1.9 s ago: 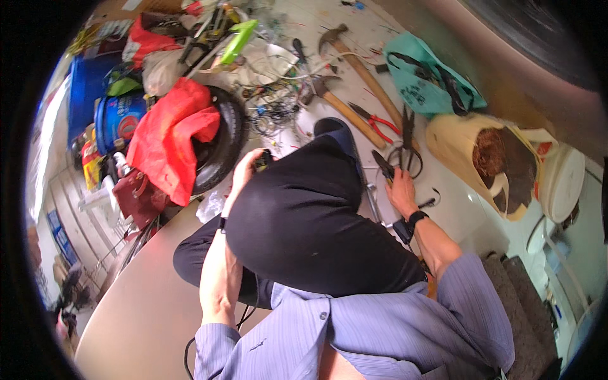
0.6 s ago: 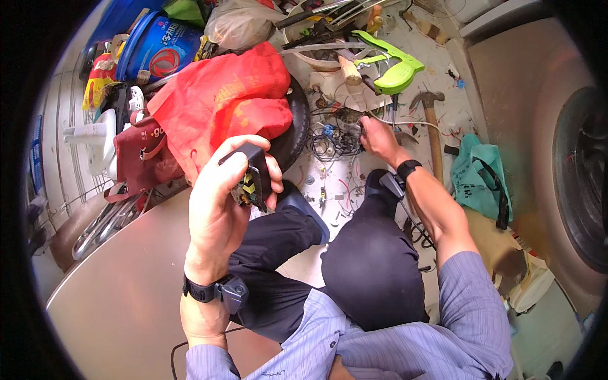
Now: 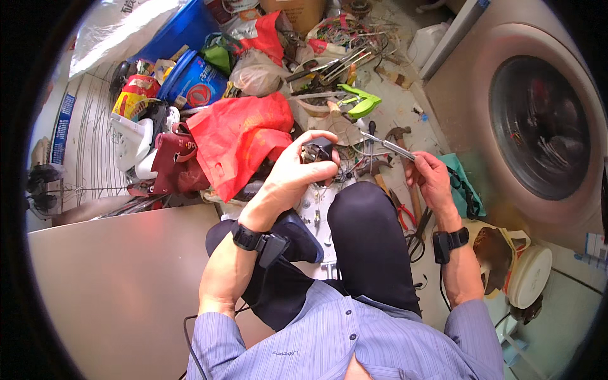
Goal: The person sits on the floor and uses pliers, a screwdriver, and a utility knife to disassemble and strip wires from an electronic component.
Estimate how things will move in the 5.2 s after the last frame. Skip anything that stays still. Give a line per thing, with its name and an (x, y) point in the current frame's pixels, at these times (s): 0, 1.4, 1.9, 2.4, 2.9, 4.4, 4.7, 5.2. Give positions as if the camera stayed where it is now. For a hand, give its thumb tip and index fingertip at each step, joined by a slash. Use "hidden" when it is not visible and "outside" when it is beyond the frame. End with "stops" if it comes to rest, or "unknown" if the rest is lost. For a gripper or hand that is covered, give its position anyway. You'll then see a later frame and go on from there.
black power adapter with exposed circuit board: (318, 150) (279, 140) (283, 144) (286, 141) (284, 135) (298, 142) (302, 142) (310, 142)
metal utility knife: (397, 149) (326, 136) (322, 149) (327, 150) (323, 155) (328, 145) (333, 145) (333, 151)
small silver knife blade: (371, 137) hidden hidden hidden (308, 146) (319, 143) (324, 144) (322, 150)
left hand: (332, 165)/(336, 140) (252, 123)/(273, 127) (256, 121)/(273, 125) (260, 121)/(272, 126) (260, 122)/(271, 127) (295, 138)/(288, 132) (301, 141)/(296, 137) (315, 154)/(314, 132)
right hand: (417, 158)/(407, 161) (314, 148)/(317, 150) (318, 155)/(314, 140) (322, 158)/(322, 152) (320, 161)/(318, 153) (332, 151)/(332, 146) (342, 151)/(341, 146) (345, 155)/(347, 153)

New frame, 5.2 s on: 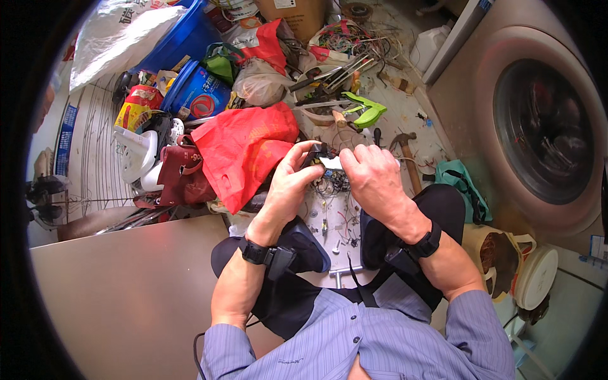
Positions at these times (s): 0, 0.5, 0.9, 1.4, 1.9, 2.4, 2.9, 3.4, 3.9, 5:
black power adapter with exposed circuit board: (316, 155) (312, 161) (313, 161) (310, 173) (309, 177) (307, 178) (309, 184) (313, 218) (338, 257) (329, 231)
metal utility knife: (339, 163) (339, 165) (340, 165) (337, 177) (335, 182) (334, 186) (333, 189) (336, 220) (355, 258) (349, 236)
small silver knife blade: (328, 162) (327, 164) (328, 164) (324, 177) hidden hidden hidden hidden hidden hidden
left hand: (322, 167)/(320, 144) (328, 172)/(324, 154) (332, 174)/(327, 160) (325, 187)/(321, 174) (330, 192)/(319, 172) (329, 192)/(316, 174) (329, 202)/(314, 177) (329, 234)/(318, 210) (357, 269)/(343, 248) (353, 244)/(338, 233)
right hand: (351, 167)/(354, 164) (350, 169)/(353, 166) (351, 167)/(354, 167) (342, 173)/(344, 173) (341, 180)/(344, 179) unknown

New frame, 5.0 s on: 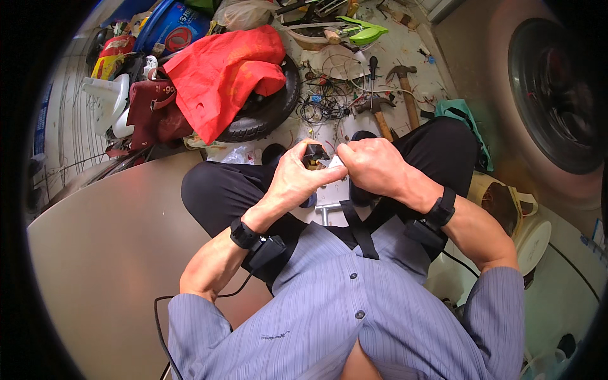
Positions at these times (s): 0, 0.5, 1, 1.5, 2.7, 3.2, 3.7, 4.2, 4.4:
black power adapter with exposed circuit board: (315, 157) (314, 159) (314, 159) (313, 156) (312, 154) (311, 145) stops
metal utility knife: (338, 163) (337, 166) (337, 166) (334, 163) (333, 157) (331, 149) stops
left hand: (344, 172)/(325, 159) (339, 175)/(324, 161) (339, 176)/(324, 161) (337, 171)/(317, 153) (335, 163)/(312, 142) (335, 157)/(314, 144) (336, 158)/(319, 154) (332, 157)/(316, 145) (335, 158)/(320, 149)
right hand: (348, 162)/(352, 159) (343, 162)/(346, 159) (342, 162)/(345, 159) (339, 161)/(341, 157) (338, 158)/(340, 155) (338, 153)/(340, 149) stops

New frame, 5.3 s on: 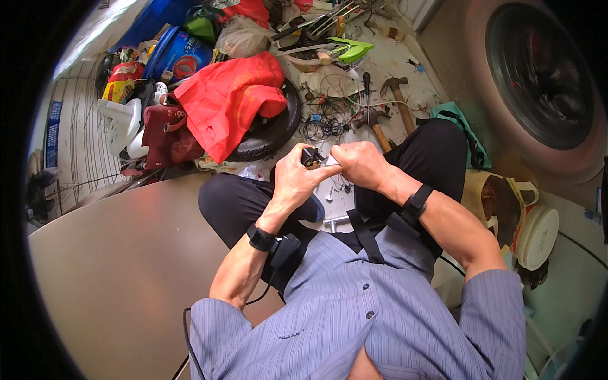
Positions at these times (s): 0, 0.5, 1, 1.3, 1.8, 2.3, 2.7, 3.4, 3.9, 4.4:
black power adapter with exposed circuit board: (312, 158) (313, 164) (311, 160) (310, 160) (311, 157) (307, 148) (309, 148) (305, 144) (307, 147) (312, 149)
metal utility knife: (333, 160) (332, 168) (331, 164) (332, 163) (343, 150) (334, 150) (328, 149) (335, 133) (327, 144) (340, 130)
left hand: (337, 167)/(314, 156) (337, 175)/(318, 163) (336, 171)/(318, 160) (336, 173)/(314, 158) (330, 170)/(314, 154) (324, 155)/(312, 141) (328, 155)/(314, 140) (325, 145)/(308, 135) (327, 149)/(310, 137) (325, 151)/(309, 139)
right hand: (338, 163)/(341, 159) (339, 168)/(338, 163) (336, 164)/(338, 161) (337, 162)/(341, 160) (334, 153)/(340, 152) (335, 156)/(338, 148) (334, 153)/(337, 148) (336, 143)/(339, 135) (326, 152)/(332, 142) (325, 138)/(330, 140)

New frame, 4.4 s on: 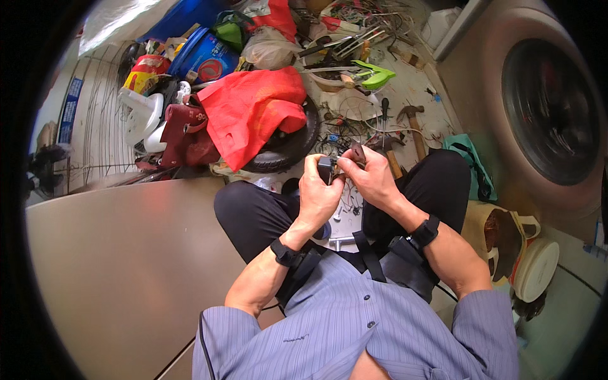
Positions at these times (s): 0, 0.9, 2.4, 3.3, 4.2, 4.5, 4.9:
black power adapter with exposed circuit board: (328, 169) (280, 162) (134, 159) (137, 153) (139, 150) (141, 152) (136, 149)
metal utility knife: (357, 154) (366, 153) (244, 137) hidden (245, 95) (231, 116) (235, 117)
large red fabric bag: (250, 109) (250, 109) (243, 103) (247, 99) (243, 114) (236, 108) (257, 100)
left hand: (340, 173)/(326, 159) (320, 155)/(308, 144) (166, 135)/(165, 135) (174, 123)/(173, 125) (174, 115)/(175, 117) (171, 119)/(173, 122) (169, 124)/(171, 124)
right hand: (342, 160)/(346, 162) (356, 161)/(359, 170) (246, 133)/(250, 129) (229, 143)/(230, 142) (243, 102)/(250, 97) (233, 120)/(238, 116) (244, 122)/(246, 118)

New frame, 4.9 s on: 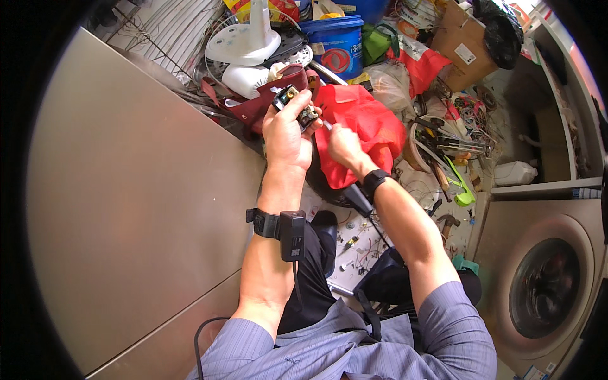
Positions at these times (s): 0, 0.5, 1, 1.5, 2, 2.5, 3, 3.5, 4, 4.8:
black power adapter with exposed circuit board: (295, 106) (294, 109) (402, 162) (381, 232) (385, 243) stops
metal utility knife: (328, 125) (352, 121) (415, 173) (437, 212) (437, 209) (431, 214) (424, 214) (429, 204) (431, 201) (453, 200)
small silver knife blade: hidden hidden hidden (432, 198) (432, 196) (426, 201) (418, 203) (420, 193) (420, 193) (425, 194)
left hand: (301, 92)/(302, 95) (314, 95)/(310, 94) (388, 150)/(388, 125) (377, 243)/(371, 232) (388, 211)/(385, 210) (428, 192)/(423, 197) (420, 205)/(414, 207) (419, 192)/(414, 196) (417, 190)/(412, 195) (420, 188)/(415, 191)
right hand: (333, 136)/(336, 134) (348, 130)/(347, 133) (403, 182)/(403, 184) (428, 220)/(425, 215) (428, 217)/(426, 218) (423, 221)/(421, 225) (421, 227)/(420, 221) (428, 216)/(439, 202) (431, 214)/(440, 202) (439, 206)/(435, 210)

